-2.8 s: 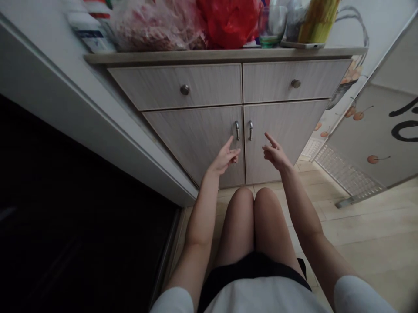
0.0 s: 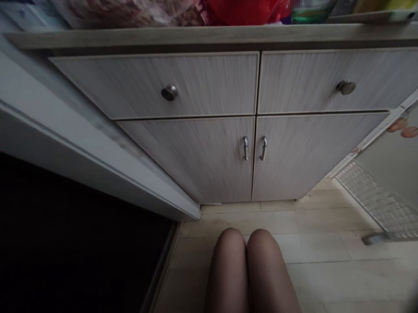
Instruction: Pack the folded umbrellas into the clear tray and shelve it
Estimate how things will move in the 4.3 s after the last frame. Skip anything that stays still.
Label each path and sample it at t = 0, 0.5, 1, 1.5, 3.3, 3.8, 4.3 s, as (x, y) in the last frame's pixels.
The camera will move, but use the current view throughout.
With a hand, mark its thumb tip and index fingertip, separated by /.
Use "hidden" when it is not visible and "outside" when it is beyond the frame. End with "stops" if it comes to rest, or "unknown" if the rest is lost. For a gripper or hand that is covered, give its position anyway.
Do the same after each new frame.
left-hinged wooden cabinet door: (199, 158) (199, 158) (199, 158) (199, 158) (204, 160) (204, 164) (202, 179)
right-hinged wooden cabinet door: (304, 155) (304, 155) (304, 155) (304, 155) (300, 158) (300, 159) (306, 165)

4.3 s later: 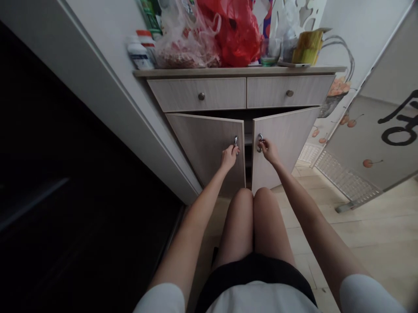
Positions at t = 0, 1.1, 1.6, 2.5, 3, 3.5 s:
left-hinged wooden cabinet door: (211, 154) (200, 165) (204, 160) (209, 157) (204, 159) (161, 177)
right-hinged wooden cabinet door: (282, 146) (298, 157) (292, 152) (286, 148) (289, 148) (332, 164)
left hand: (236, 147)/(239, 151) (203, 174)/(207, 178) (214, 167)/(218, 171) (230, 154)/(233, 159) (219, 164)/(221, 169) (125, 192)/(130, 194)
right hand: (258, 140)/(257, 142) (304, 166)/(300, 162) (290, 161)/(287, 158) (271, 151)/(270, 150) (279, 156)/(277, 155) (367, 172)/(362, 174)

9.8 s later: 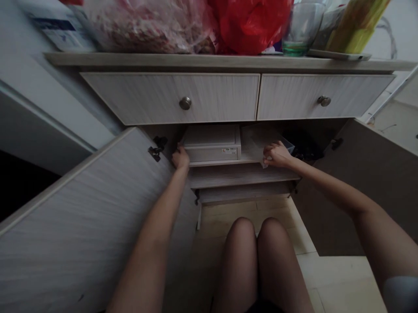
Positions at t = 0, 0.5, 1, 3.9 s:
left-hinged wooden cabinet door: (104, 224) (104, 224) (104, 224) (206, 173)
right-hinged wooden cabinet door: (362, 190) (362, 190) (362, 190) (296, 166)
left hand: (178, 144)/(184, 150) (205, 151)/(197, 142) (197, 148)/(191, 141) (251, 163)/(249, 165)
right hand: (263, 161)/(265, 161) (276, 158)/(277, 161) (284, 145)/(279, 147) (265, 161)/(266, 160)

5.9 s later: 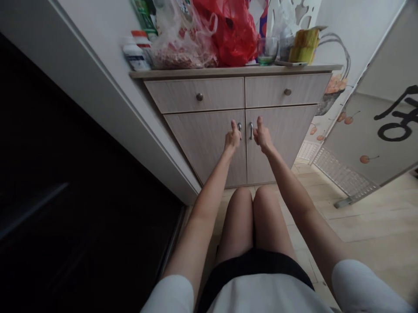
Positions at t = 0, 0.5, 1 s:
right hand: (257, 117)/(253, 137) (252, 126)/(251, 137) (256, 124)/(254, 135)

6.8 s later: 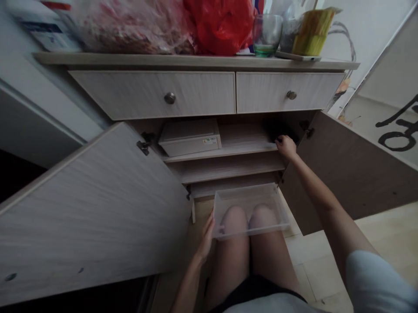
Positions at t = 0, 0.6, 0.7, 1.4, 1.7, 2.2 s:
dark patterned folded umbrella: (276, 132) (274, 132) (273, 132) (259, 166) (244, 203) (240, 203)
right hand: (277, 143)/(278, 140) (272, 139)/(276, 134) (271, 141)/(276, 134) (277, 173)/(273, 166) (269, 199)/(259, 194) (263, 197)/(257, 194)

